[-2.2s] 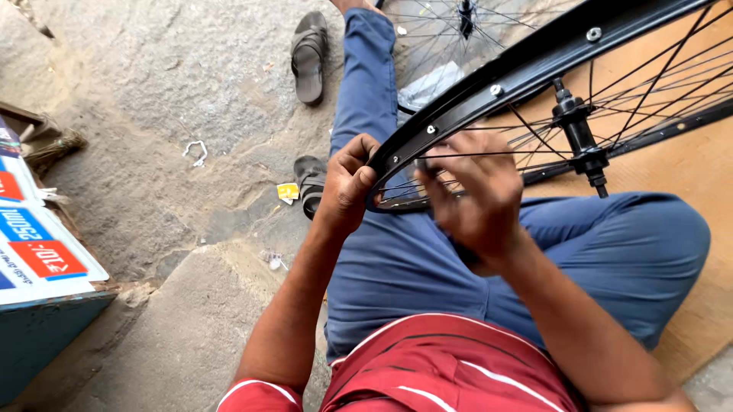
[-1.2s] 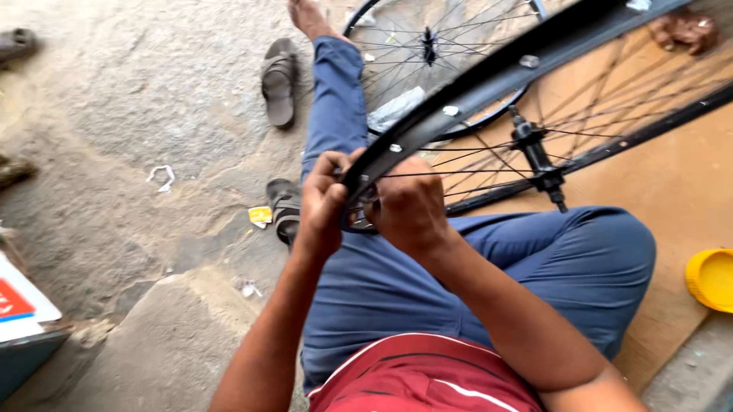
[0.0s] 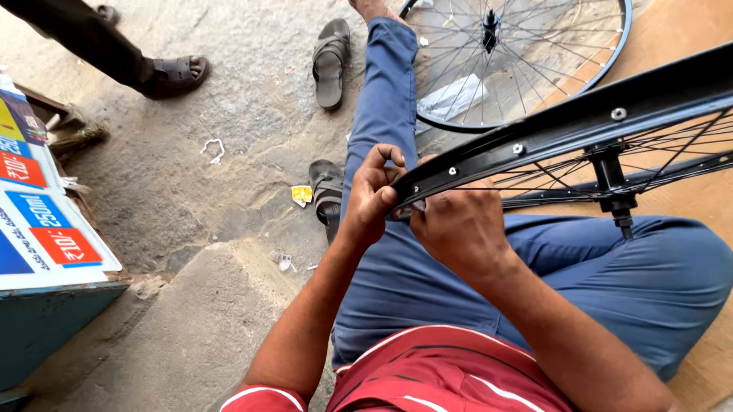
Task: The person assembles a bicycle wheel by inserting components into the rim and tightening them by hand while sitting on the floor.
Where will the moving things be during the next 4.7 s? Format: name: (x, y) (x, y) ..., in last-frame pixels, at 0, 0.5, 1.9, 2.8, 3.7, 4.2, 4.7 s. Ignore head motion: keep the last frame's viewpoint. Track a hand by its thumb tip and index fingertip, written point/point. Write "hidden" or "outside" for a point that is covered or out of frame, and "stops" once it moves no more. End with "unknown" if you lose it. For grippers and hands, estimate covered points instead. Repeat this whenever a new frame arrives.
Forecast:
black spoked bicycle wheel: (607, 174) (604, 167) (587, 135) (596, 132) (591, 136) (604, 130) (577, 156)
round metal spoke wrench: (417, 206) (416, 198) (409, 170) (413, 170) (413, 174) (406, 170) (432, 166)
left hand: (387, 191)/(399, 162) (385, 187)/(398, 157) (378, 154)/(390, 126) (379, 165)/(396, 124) (378, 163)/(393, 127) (374, 160)/(394, 122) (397, 153)/(404, 126)
right hand: (414, 194)/(419, 187) (411, 203)/(406, 169) (412, 189)/(414, 170) (406, 198)/(415, 174) (409, 190)/(409, 167) (402, 166)/(404, 154) (416, 197)/(427, 168)

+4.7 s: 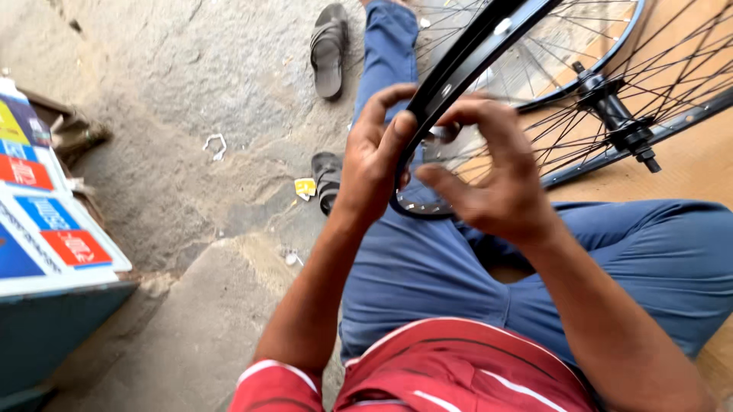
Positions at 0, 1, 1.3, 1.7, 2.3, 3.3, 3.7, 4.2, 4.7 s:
black spoked bicycle wheel: (613, 113) (642, 93) (626, 83) (620, 100) (628, 84) (602, 106) (596, 115) (611, 118) (620, 116)
round metal spoke wrench: (442, 130) (424, 148) (420, 148) (431, 144) (430, 156) (410, 175) (423, 168) (400, 169) (396, 158)
left hand: (403, 116)/(412, 87) (396, 142)/(407, 129) (394, 133)/(397, 121) (401, 136)/(404, 122) (366, 11)/outside (274, 128)/(259, 98) (391, 166)/(401, 145) (369, 154)/(367, 130) (368, 146)/(365, 124)
right hand: (424, 166)/(437, 133) (428, 151)/(426, 141) (417, 161)/(421, 122) (425, 168)/(423, 138) (419, 150)/(417, 144) (405, 191)/(411, 169) (413, 174)/(419, 158) (389, 164)/(405, 142) (397, 169)/(396, 144)

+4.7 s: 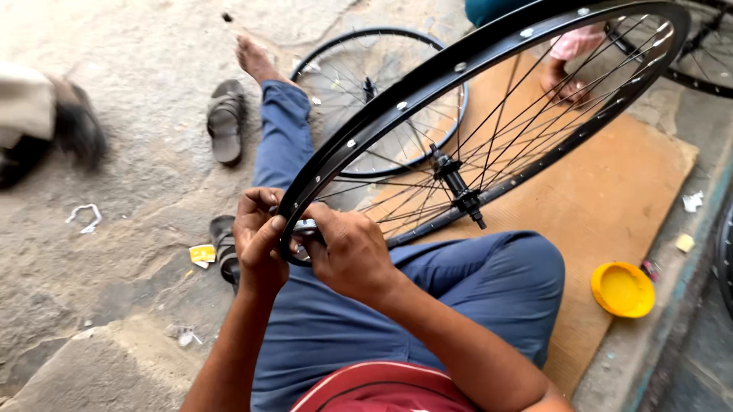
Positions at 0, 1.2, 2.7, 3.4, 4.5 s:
black spoked bicycle wheel: (456, 184) (451, 178) (464, 198) (450, 172) (447, 164)
round metal spoke wrench: (306, 228) (316, 230) (407, 235) hidden (352, 195)
left hand: (279, 220)/(274, 202) (288, 224)/(279, 199) (330, 230)/(330, 187) (372, 212)/(377, 183) (324, 221)/(328, 187)
right hand: (307, 238)/(305, 216) (320, 251)/(318, 229) (385, 205)/(379, 194) (396, 191)/(409, 180) (346, 208)/(359, 187)

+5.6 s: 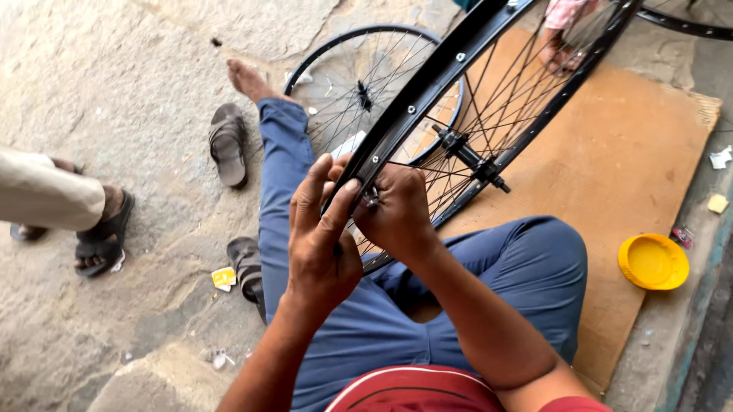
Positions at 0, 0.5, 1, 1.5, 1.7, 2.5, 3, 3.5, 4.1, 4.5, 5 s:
black spoked bicycle wheel: (470, 157) (473, 168) (482, 169) (484, 163) (494, 165) (469, 184) (472, 176) (477, 183) (491, 184) (507, 164) (496, 165)
round metal spoke wrench: (371, 198) (368, 206) (390, 196) (385, 198) (398, 191) (332, 199) (333, 195) (366, 201) (425, 201) (462, 184) (403, 197)
left hand: (334, 227)/(353, 186) (337, 228)/(359, 179) (348, 227)/(373, 182) (349, 222)/(374, 180) (350, 224)/(378, 182) (309, 230)/(314, 190) (316, 226)/(315, 188) (332, 237)/(346, 192) (369, 229)/(411, 181) (392, 231)/(404, 196) (363, 221)/(376, 184)
right hand: (343, 187)/(339, 162) (375, 226)/(377, 193) (374, 193)/(377, 161) (370, 210)/(372, 176) (377, 200)/(382, 158) (326, 237)/(330, 180) (328, 236)/(335, 174) (357, 212)/(360, 192) (397, 183)/(390, 168) (456, 198)/(473, 185) (422, 192)/(405, 191)

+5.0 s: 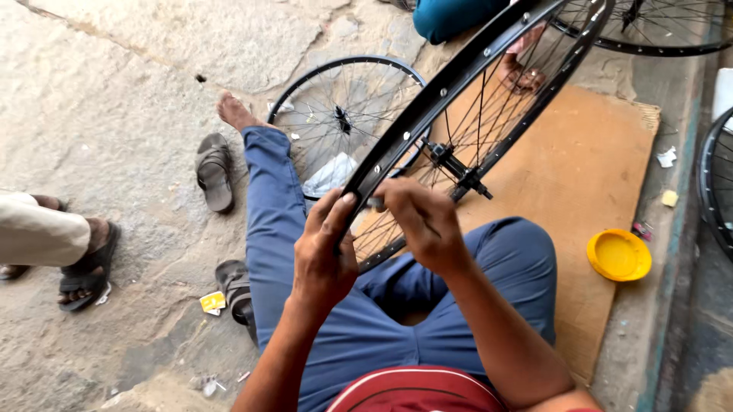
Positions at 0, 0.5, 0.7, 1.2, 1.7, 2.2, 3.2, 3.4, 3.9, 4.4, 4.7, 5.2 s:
black spoked bicycle wheel: (456, 167) (452, 173) (456, 174) (463, 174) (464, 171) (451, 182) (457, 172) (461, 173) (465, 184) (460, 177) (461, 178) (460, 185)
round metal spoke wrench: (376, 203) (396, 208) (392, 213) (385, 219) (384, 221) (357, 221) (361, 210) (368, 206) (359, 203) (349, 209) (358, 218) (356, 223)
left hand: (342, 229)/(349, 192) (352, 240)/(368, 203) (349, 240)/(364, 203) (345, 243)/(360, 208) (347, 239)/(364, 206) (326, 242)/(335, 207) (326, 241)/(332, 203) (349, 244)/(335, 213) (327, 243)/(333, 203) (324, 239)/(332, 198) (331, 245)/(345, 201) (325, 247)/(330, 208)
right hand: (391, 196)/(377, 197) (387, 225)/(390, 196) (380, 217)/(376, 200) (374, 230)/(377, 200) (373, 208)/(368, 190) (364, 248)/(362, 216) (350, 240)/(360, 196) (366, 225)/(376, 205) (354, 215)/(348, 200) (346, 227)/(348, 204) (354, 214)/(347, 200) (358, 241)/(355, 208)

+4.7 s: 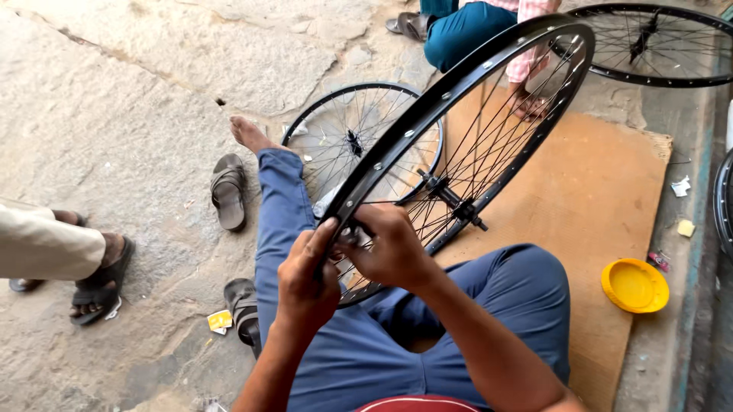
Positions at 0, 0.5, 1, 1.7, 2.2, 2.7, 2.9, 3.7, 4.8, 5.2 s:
black spoked bicycle wheel: (450, 198) (450, 204) (454, 215) (449, 199) (447, 196) (455, 175) (480, 194) (479, 196) (473, 209) (476, 209)
round metal spoke wrench: (349, 236) (343, 241) (351, 249) (334, 241) (387, 222) (476, 209) (406, 236) (378, 248) (358, 258) (353, 264)
left hand: (323, 261)/(335, 219) (318, 263)/(321, 225) (319, 270)/(325, 239) (312, 273)/(312, 234) (311, 255)/(292, 225) (332, 233)/(329, 203) (361, 248)/(356, 221) (361, 262)/(362, 243) (336, 271)/(337, 255) (339, 280)/(339, 260)
right hand: (346, 231)/(339, 217) (344, 259)/(340, 227) (330, 253)/(331, 234) (322, 246)/(330, 230) (403, 238)/(406, 228) (501, 224)/(493, 226) (408, 247)/(411, 233) (365, 247)/(369, 223) (344, 259)/(349, 242) (343, 259)/(341, 238)

